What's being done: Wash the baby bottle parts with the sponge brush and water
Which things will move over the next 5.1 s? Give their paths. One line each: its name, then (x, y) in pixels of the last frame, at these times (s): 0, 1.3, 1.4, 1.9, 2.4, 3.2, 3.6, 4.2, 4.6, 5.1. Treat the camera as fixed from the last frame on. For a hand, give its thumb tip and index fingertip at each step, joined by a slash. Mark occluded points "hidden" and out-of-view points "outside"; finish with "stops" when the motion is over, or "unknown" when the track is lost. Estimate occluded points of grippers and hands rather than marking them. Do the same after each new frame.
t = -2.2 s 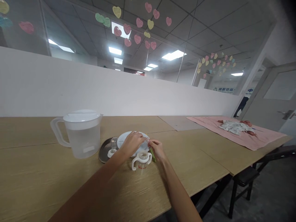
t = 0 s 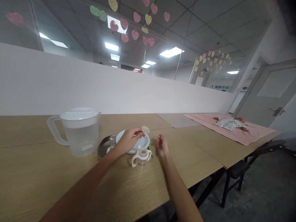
white bottle collar ring: (110, 150) (110, 150) (110, 150) (111, 152) (137, 137) (149, 139) (150, 139) (151, 139) (151, 141) (152, 145)
clear silicone nipple: hidden hidden hidden hidden (135, 133) hidden hidden (155, 137) (156, 138) (157, 142)
translucent round bottle insert: (145, 129) (143, 150) (143, 151) (143, 151) (143, 151) hidden hidden hidden hidden hidden
right hand: (161, 135)/(160, 136) (154, 136)/(154, 138) (154, 137)/(154, 138) (156, 134)/(152, 136) (146, 141)/(146, 136) (145, 143)/(149, 135) (145, 142)/(150, 135) (149, 141)/(151, 141) (150, 142)/(151, 143) (154, 148)/(151, 146)

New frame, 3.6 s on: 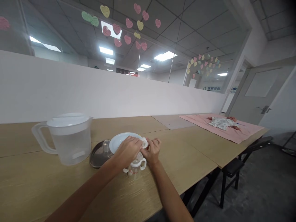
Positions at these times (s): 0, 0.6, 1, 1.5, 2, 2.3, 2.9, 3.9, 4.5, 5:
clear baby bottle with white handles: (135, 166) (138, 166) (136, 168) (136, 168) (132, 165) (130, 166) stops
white bottle collar ring: (144, 143) (145, 143) (146, 145) (146, 149) (137, 153) (134, 155) stops
clear silicone nipple: hidden (150, 140) (151, 141) (151, 146) (139, 148) (135, 151) (137, 151) (136, 152) stops
left hand: (140, 147)/(140, 150) (140, 161)/(145, 155) (138, 161)/(142, 157) (136, 160)/(141, 158) (134, 159)/(130, 150) (135, 164)/(130, 151) (136, 166)/(132, 150) (137, 166)/(133, 154) (135, 166)/(134, 152) (134, 165)/(134, 155)
right hand: (140, 146)/(145, 138) (144, 144)/(146, 145) (145, 146)/(146, 146) (148, 152)/(146, 150) (137, 155)/(135, 152) (135, 158)/(132, 153) (138, 156)/(134, 153) (140, 161)/(137, 165) (137, 164)/(134, 163) (134, 170)/(130, 166)

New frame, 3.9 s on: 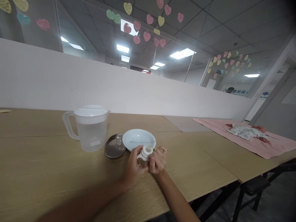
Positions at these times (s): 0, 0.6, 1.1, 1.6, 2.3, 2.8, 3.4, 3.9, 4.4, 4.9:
right hand: (152, 158)/(148, 161) (149, 161)/(146, 159) (145, 165)/(142, 161) (146, 165)/(143, 161) (145, 153)/(144, 150) (147, 155)/(144, 146) (146, 153)/(145, 146) (148, 151)/(147, 147) (150, 147)/(150, 146) (160, 140)/(160, 143)

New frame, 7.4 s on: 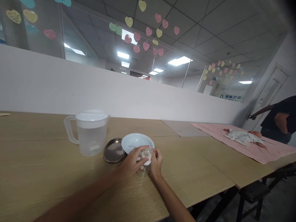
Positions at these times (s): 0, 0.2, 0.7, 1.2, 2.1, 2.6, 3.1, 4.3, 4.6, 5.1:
clear bottle cap: (147, 152) (146, 151) (142, 144) (137, 148) hidden hidden hidden hidden hidden hidden
left hand: (147, 157)/(149, 148) (147, 158)/(150, 147) (144, 144)/(141, 136) (132, 154)/(139, 145) (146, 158)/(149, 147) (147, 159)/(147, 147) (148, 159)/(146, 152) (147, 161)/(144, 142) (147, 161)/(142, 138) (146, 160)/(144, 140)

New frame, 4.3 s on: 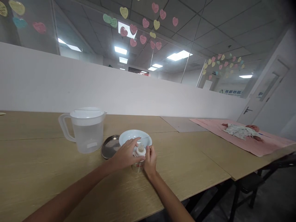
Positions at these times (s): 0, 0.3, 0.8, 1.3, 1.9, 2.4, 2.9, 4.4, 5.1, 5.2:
white bottle collar ring: (141, 152) (141, 152) (141, 152) (141, 152) (141, 151) (133, 135) (125, 126) (133, 136) (141, 141) (141, 141)
clear silicone nipple: (142, 147) (141, 147) (142, 148) (142, 147) (142, 146) (131, 130) (120, 123) (130, 133) (136, 142) (136, 142)
left hand: (143, 158)/(141, 139) (144, 158)/(139, 134) (142, 157)/(140, 137) (142, 158)/(141, 138) (144, 156)/(142, 142) (139, 137)/(137, 132) (130, 128)/(129, 125) (137, 140)/(135, 133) (142, 146)/(137, 143) (142, 147)/(136, 144)

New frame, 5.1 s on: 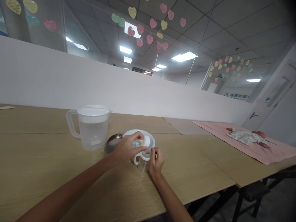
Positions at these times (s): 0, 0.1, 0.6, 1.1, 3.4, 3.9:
white bottle collar ring: (146, 141) (146, 141) (146, 141) (148, 149) (158, 143) (153, 146)
left hand: (147, 146)/(142, 143) (147, 147)/(141, 144) (146, 147)/(137, 143) (149, 154)/(144, 146) unknown
right hand: (153, 150)/(151, 154) (154, 150)/(152, 154) (155, 149)/(154, 150) (152, 154)/(152, 150) (158, 146)/(158, 140) (154, 148)/(153, 141)

